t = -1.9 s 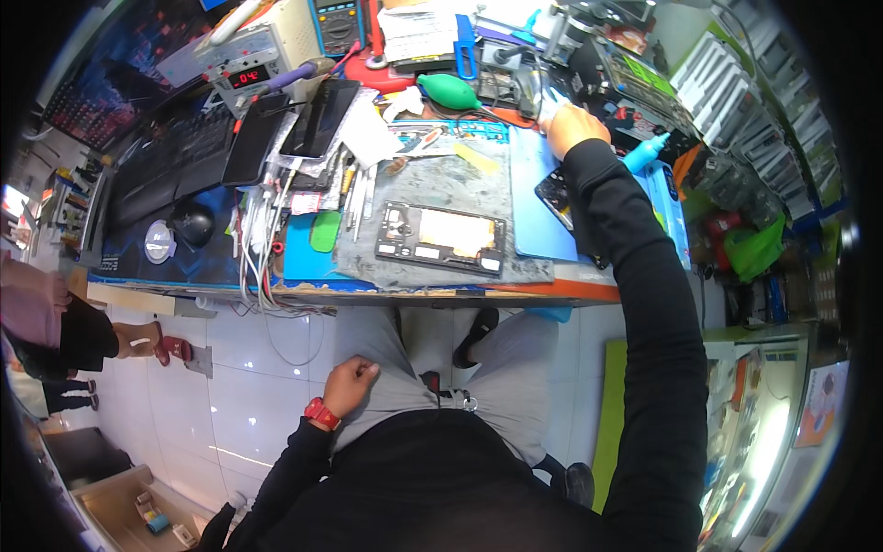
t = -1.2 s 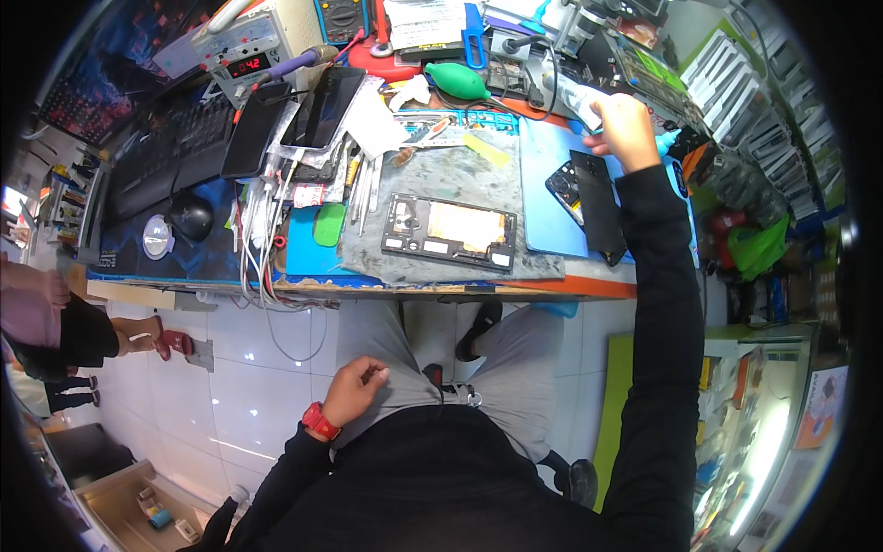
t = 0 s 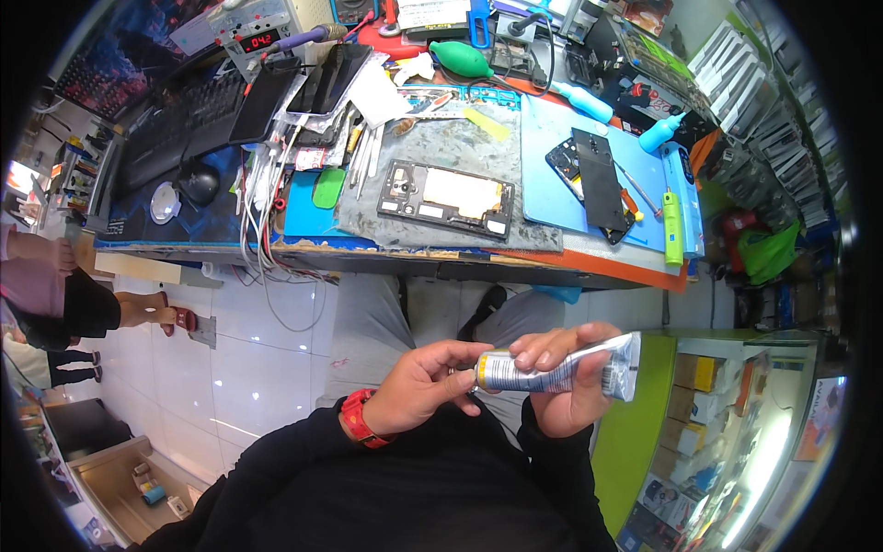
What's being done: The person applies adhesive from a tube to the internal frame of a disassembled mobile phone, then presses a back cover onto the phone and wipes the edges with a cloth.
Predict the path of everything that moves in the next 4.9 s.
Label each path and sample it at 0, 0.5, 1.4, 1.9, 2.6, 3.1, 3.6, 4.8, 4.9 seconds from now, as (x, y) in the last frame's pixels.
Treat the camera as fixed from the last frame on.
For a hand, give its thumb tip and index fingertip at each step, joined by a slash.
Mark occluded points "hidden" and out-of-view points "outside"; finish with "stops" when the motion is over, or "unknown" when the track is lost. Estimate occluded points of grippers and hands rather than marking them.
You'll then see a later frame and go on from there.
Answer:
silver adhesive tube: (555, 368) (676, 339) (669, 272) (665, 225) (676, 278) (662, 256) (573, 180) (557, 187) (557, 187)
left hand: (471, 373)/(489, 351) (452, 296)/(446, 301) (477, 282)/(485, 229) (493, 306)/(493, 229) (487, 297)/(486, 219) (490, 295)/(489, 220) (487, 299)/(493, 229) stops
right hand: (604, 370)/(587, 319) (735, 338)/(712, 312) (738, 292)/(687, 222) (728, 222)/(682, 184) (729, 272)/(700, 245) (717, 244)/(680, 221) (599, 143)/(563, 154) (577, 144)/(551, 165) (570, 146)/(549, 158)

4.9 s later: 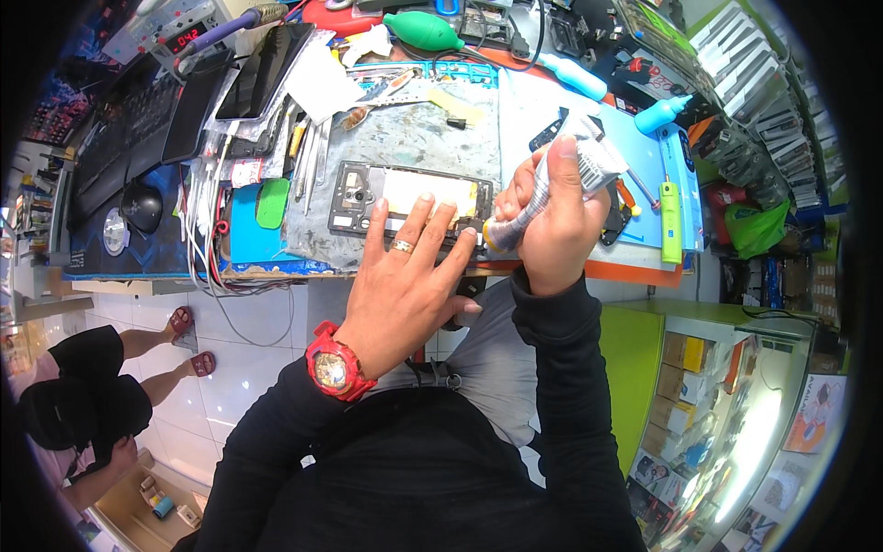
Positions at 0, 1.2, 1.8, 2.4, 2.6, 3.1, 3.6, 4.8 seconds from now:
silver adhesive tube: (546, 190) (545, 168) (541, 144) (536, 119) (530, 114) (519, 105) (514, 107) (467, 102)
right hand: (565, 140)/(537, 153) (564, 112)/(535, 135) (556, 93)/(537, 117) (547, 72)/(526, 83) (534, 63)/(518, 82) (513, 54)/(501, 73) (508, 55)/(496, 78) (449, 50)/(448, 73)

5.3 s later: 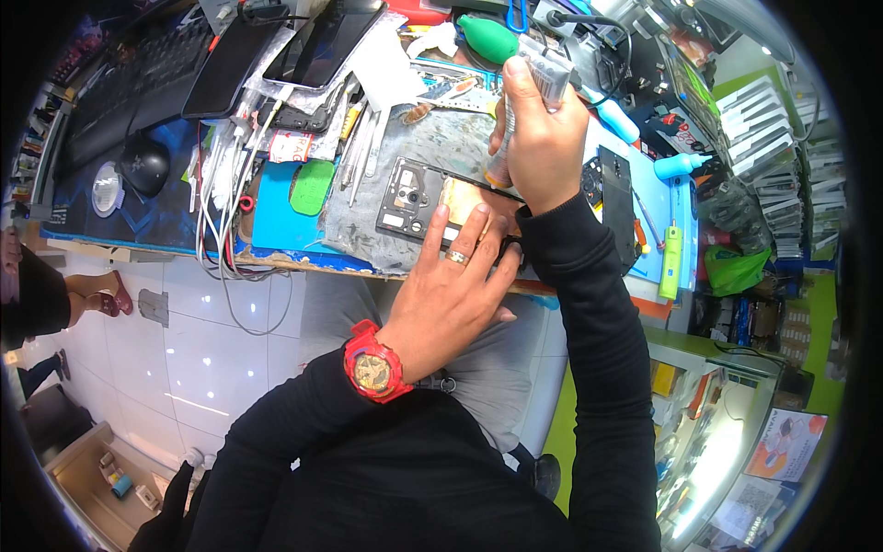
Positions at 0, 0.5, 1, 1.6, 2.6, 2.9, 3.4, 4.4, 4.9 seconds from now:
silver adhesive tube: (519, 117) (513, 115) (516, 116) (500, 112) (474, 99) (463, 96) (444, 89) (412, 79) (395, 79)
left hand: (505, 316)/(512, 251) (505, 320)/(510, 257) (477, 371)/(484, 343) (379, 357)/(358, 352) (382, 351)/(359, 347) stops
right hand: (513, 64)/(501, 78) (502, 59)/(491, 74) (512, 62)/(501, 81) (489, 56)/(477, 66) (456, 45)/(451, 61) (440, 44)/(438, 60) (421, 38)/(421, 55) (383, 34)/(395, 53) (363, 36)/(380, 60)

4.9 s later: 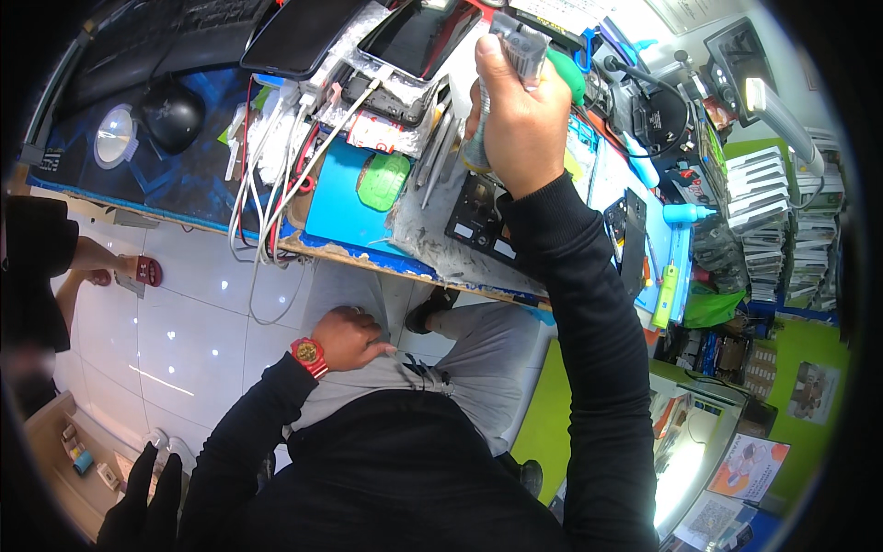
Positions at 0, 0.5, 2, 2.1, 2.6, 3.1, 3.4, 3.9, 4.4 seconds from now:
silver adhesive tube: (494, 94) (499, 99) (478, 133) (477, 134) (473, 141) (484, 152) (495, 160) (511, 169) (517, 173)
right hand: (479, 43)/(479, 69) (483, 50)/(482, 76) (457, 80)/(457, 97) (458, 83)/(456, 98) (449, 95)/(445, 110) (463, 104)/(457, 106) (477, 112)/(471, 113) (498, 121)/(491, 134) (509, 125)/(497, 124)

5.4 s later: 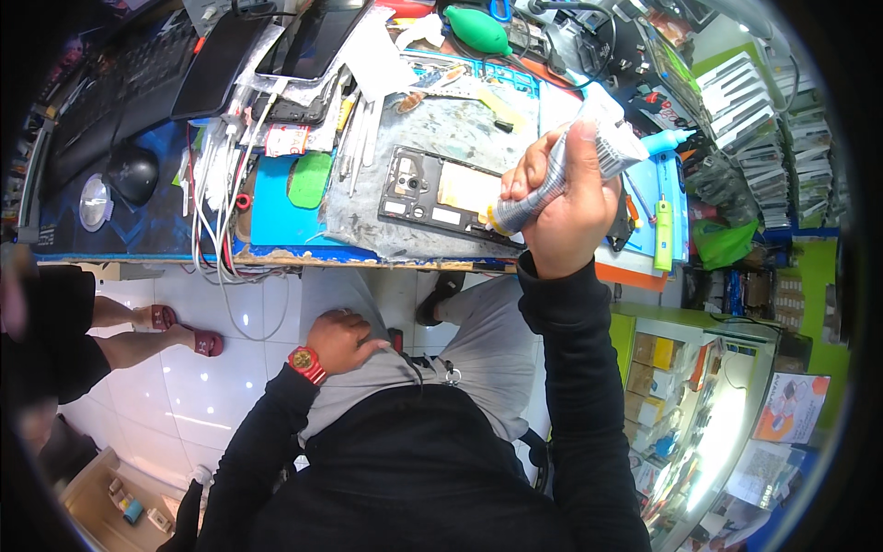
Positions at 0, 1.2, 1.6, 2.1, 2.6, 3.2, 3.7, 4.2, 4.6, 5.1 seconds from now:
silver adhesive tube: (556, 174) (526, 171) (520, 166) (510, 163) (496, 158) (477, 154) (499, 159) (517, 166) (529, 171) (535, 174)
right hand: (589, 123)/(550, 146) (557, 115)/(515, 145) (540, 111)/(506, 139) (533, 104)/(500, 140) (514, 97)/(484, 136) (493, 88)/(460, 131) (517, 99)/(484, 141) (536, 109)/(506, 144) (549, 113)/(515, 155) (556, 117)/(524, 156)

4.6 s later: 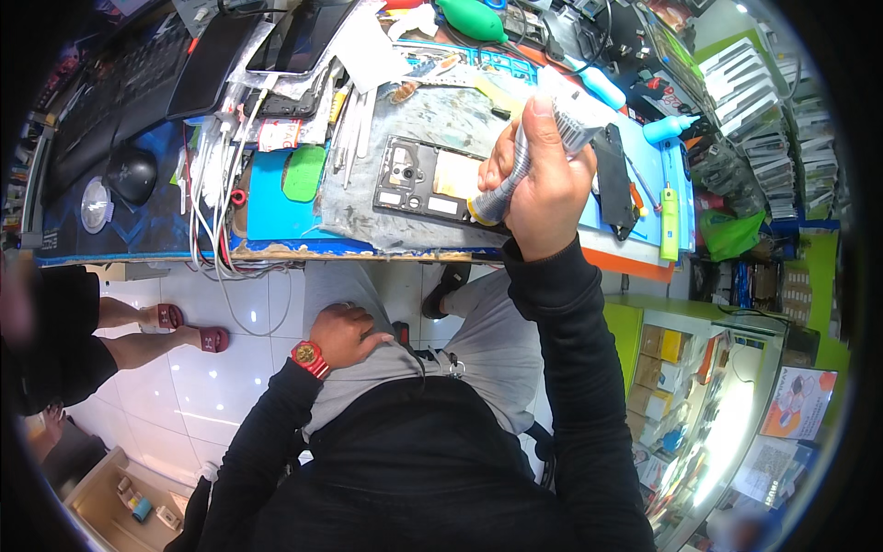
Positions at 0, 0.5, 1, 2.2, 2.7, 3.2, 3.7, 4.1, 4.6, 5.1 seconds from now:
silver adhesive tube: (524, 157) (531, 160) (542, 167) (566, 178) (573, 182) (551, 171) (566, 176) (577, 183) (607, 179) (632, 166)
right hand: (542, 98)/(509, 141) (550, 101)/(519, 143) (554, 110)/(528, 134) (584, 124)/(558, 145) (590, 128)/(565, 151) (565, 115)/(539, 136) (581, 122)/(557, 142) (596, 130)/(569, 157) (644, 141)/(606, 156) (673, 134)/(634, 138)

